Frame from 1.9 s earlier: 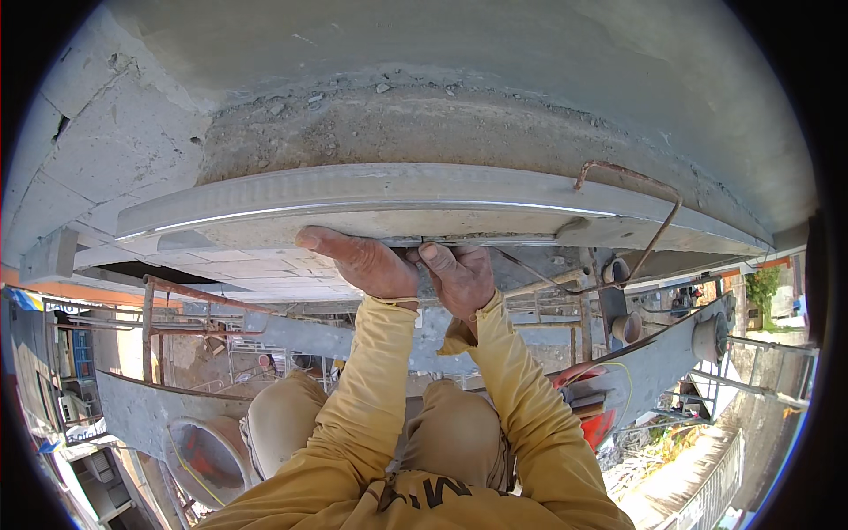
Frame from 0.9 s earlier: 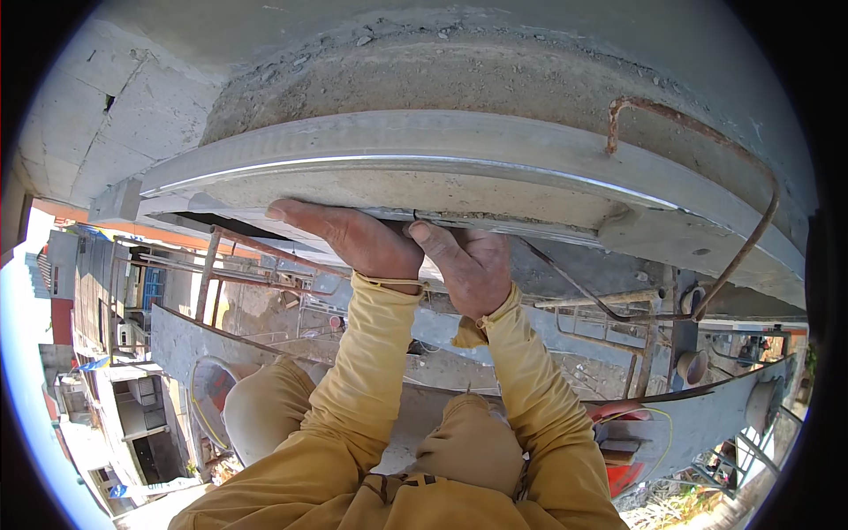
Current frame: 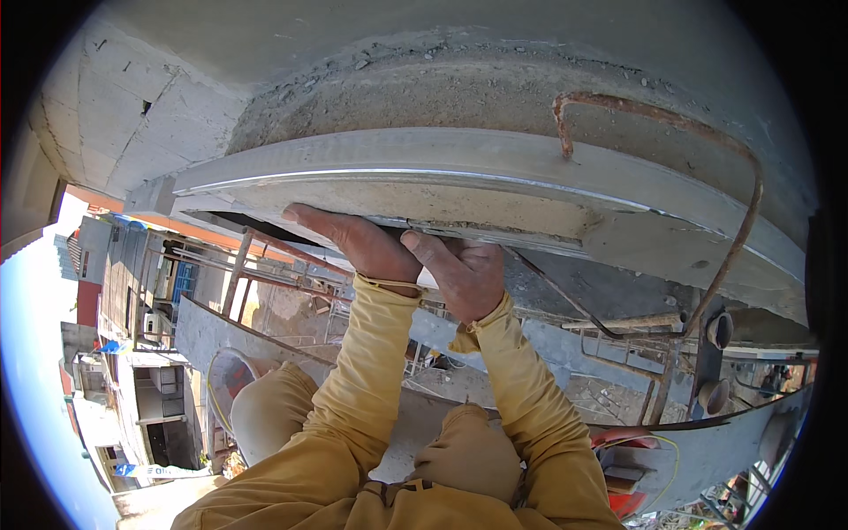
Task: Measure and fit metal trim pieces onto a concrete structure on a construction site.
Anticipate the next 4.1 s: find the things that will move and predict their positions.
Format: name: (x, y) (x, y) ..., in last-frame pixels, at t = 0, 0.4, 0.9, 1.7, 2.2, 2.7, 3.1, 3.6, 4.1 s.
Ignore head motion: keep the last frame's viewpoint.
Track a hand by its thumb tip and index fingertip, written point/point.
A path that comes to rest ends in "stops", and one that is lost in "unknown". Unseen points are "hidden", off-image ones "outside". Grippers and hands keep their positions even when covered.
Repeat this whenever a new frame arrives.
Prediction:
short metal trim strip: (398, 224) (398, 226) (386, 225) (388, 229) (391, 228) (401, 228) (417, 227) (428, 229) (429, 231)
left hand: (288, 211)/(311, 175) (303, 206)/(318, 177) (337, 211)/(327, 182) (338, 203)/(336, 175) (402, 206)/(350, 178) (341, 201)/(359, 182) (317, 204)/(352, 178) (310, 224)/(360, 193) (385, 212)/(334, 210)
right hand: (413, 247)/(414, 223) (419, 249)/(417, 223) (403, 241)/(403, 214) (399, 244)/(403, 223) (404, 243)/(406, 232) (424, 241)/(416, 233) (440, 240)/(441, 229) (451, 239)/(456, 220) (454, 245)/(459, 220)

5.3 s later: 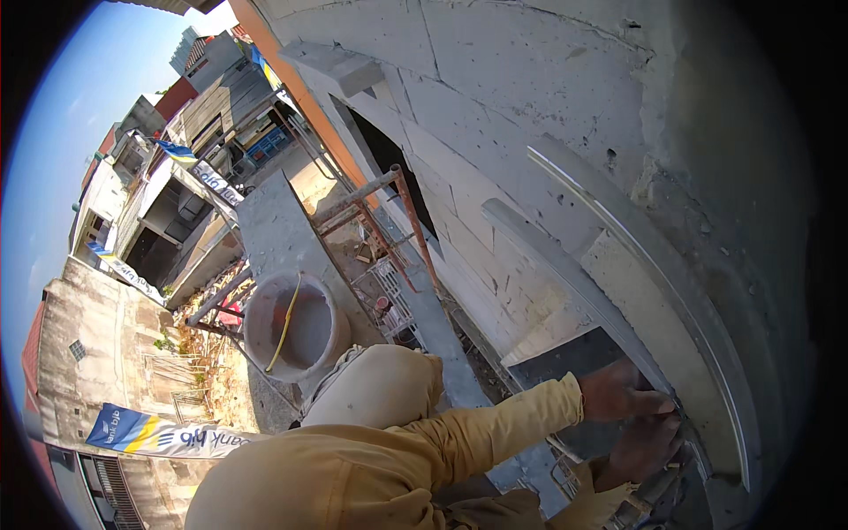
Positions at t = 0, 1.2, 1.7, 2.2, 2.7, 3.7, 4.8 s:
short metal trim strip: (652, 371) (648, 382) (647, 376) (645, 382) (639, 383) (620, 349) (636, 361)
left hand: (662, 409)/(675, 387) (650, 419)/(665, 402) (662, 410)/(674, 384) (632, 411)/(655, 410) (640, 419)/(657, 412) (631, 361)/(639, 320) (623, 349)/(639, 316)
right hand: (644, 418)/(663, 412) (676, 423)/(681, 401) (677, 421)/(680, 409) (679, 430)/(678, 417) (670, 428)/(664, 415) (677, 429)/(673, 407) (674, 413)/(667, 396)

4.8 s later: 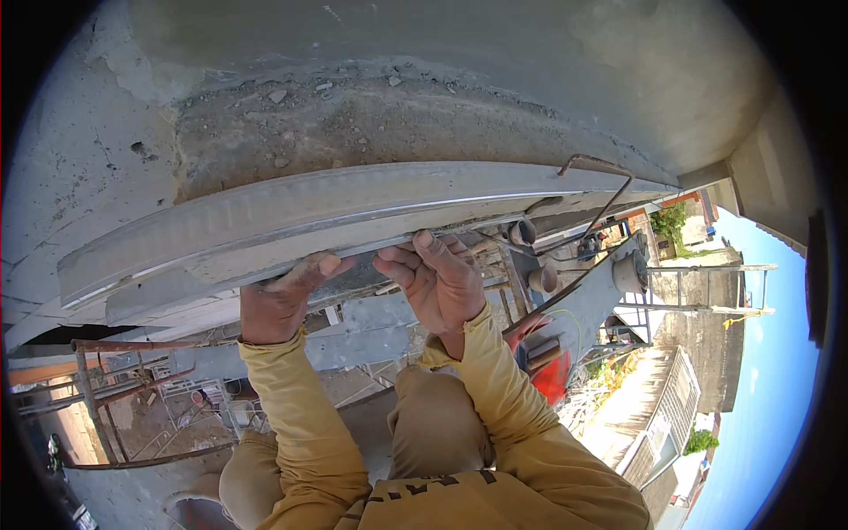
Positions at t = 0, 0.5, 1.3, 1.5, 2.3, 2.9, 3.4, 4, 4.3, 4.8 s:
short metal trim strip: (347, 250) (344, 252) (359, 247) (360, 246) (367, 244) (384, 239) stops
bent rusty rebar clamp: (610, 205) (610, 205) (610, 205) (610, 205) (603, 202) (607, 239) (584, 231) (590, 222) (596, 239) (553, 245)
left hand: (325, 263)/(305, 218) (315, 264)/(294, 220) (325, 256)/(325, 223) (329, 257)/(334, 223) (335, 252)/(354, 217) (360, 248)/(365, 216) (365, 240)/(367, 199) (376, 233)/(375, 199) stops
right hand: (431, 233)/(407, 230) (420, 241)/(400, 231) (411, 235)/(391, 224) (407, 237)/(389, 222) (461, 252)/(452, 236) (461, 282)/(461, 270) (580, 236)/(569, 225) (564, 170)/(561, 166) (559, 167)/(561, 167) (550, 160)/(553, 167)

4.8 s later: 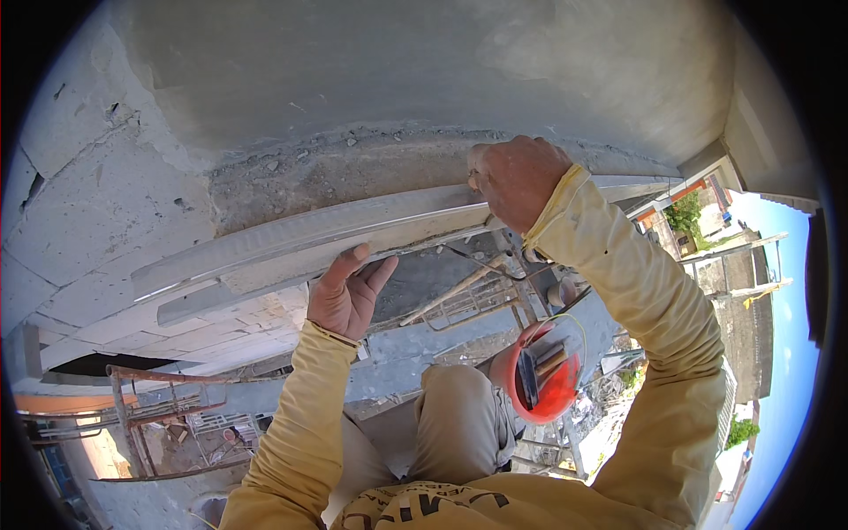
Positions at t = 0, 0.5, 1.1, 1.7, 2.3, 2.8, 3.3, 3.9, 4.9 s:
bent rusty rebar clamp: (517, 249) (521, 241) (549, 223) (527, 247) (523, 247) (526, 249) (520, 249) (522, 250) (462, 245)
left hand: (360, 254)/(357, 234) (358, 254)/(357, 234) (352, 254)/(355, 231) (349, 254)/(353, 229) (353, 253)/(358, 231) (354, 253)/(359, 231) (354, 253)/(360, 230) (349, 255)/(354, 230) (332, 248)/(346, 222)
right hand: (488, 177)/(495, 182) (470, 174)/(477, 171) (467, 284)/(449, 290) (439, 250)/(442, 257) (424, 251)/(429, 257) (415, 254)/(418, 261) (410, 256)/(411, 261) (415, 259)/(412, 263) (401, 254)/(396, 265)

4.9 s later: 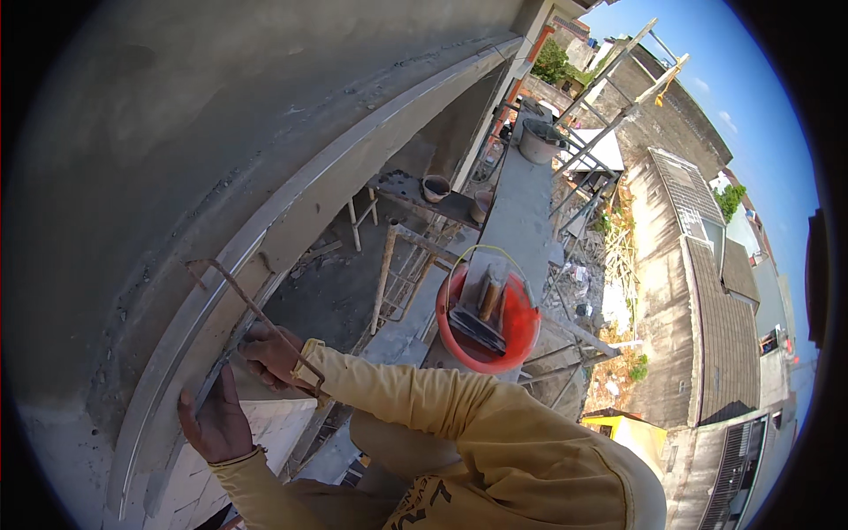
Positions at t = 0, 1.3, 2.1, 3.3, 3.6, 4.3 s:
short metal trim strip: (212, 378) (216, 360) (213, 379) stops
bent rusty rebar clamp: (258, 315) (278, 278) (331, 247) (326, 268) (329, 268) (339, 255)
right hand: (241, 347)/(247, 357) (259, 321)/(251, 328) (273, 324)/(265, 330) (264, 346)/(260, 343) (263, 345)/(261, 344) (266, 335)/(265, 338)

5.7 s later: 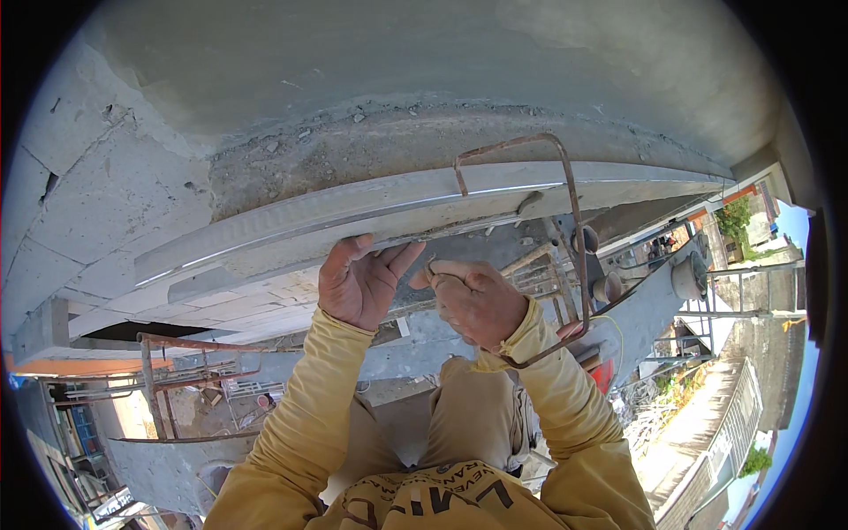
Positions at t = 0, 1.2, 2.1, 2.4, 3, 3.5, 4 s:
bent rusty rebar clamp: (579, 232) (328, 390) (286, 417) (282, 428) (558, 265) (534, 207) (509, 209)
left hand: (357, 243)/(373, 214) (363, 241)/(374, 221) (354, 237)/(370, 198) (350, 238)/(366, 198) (356, 245)/(373, 220) (363, 242)/(380, 219) (360, 244)/(380, 211)
right hand: (435, 285)/(422, 289) (418, 284)/(415, 278) (398, 445)/(378, 388) (399, 438)/(393, 418) (563, 432)/(515, 434) (541, 367)/(489, 379) (510, 374)/(473, 370)

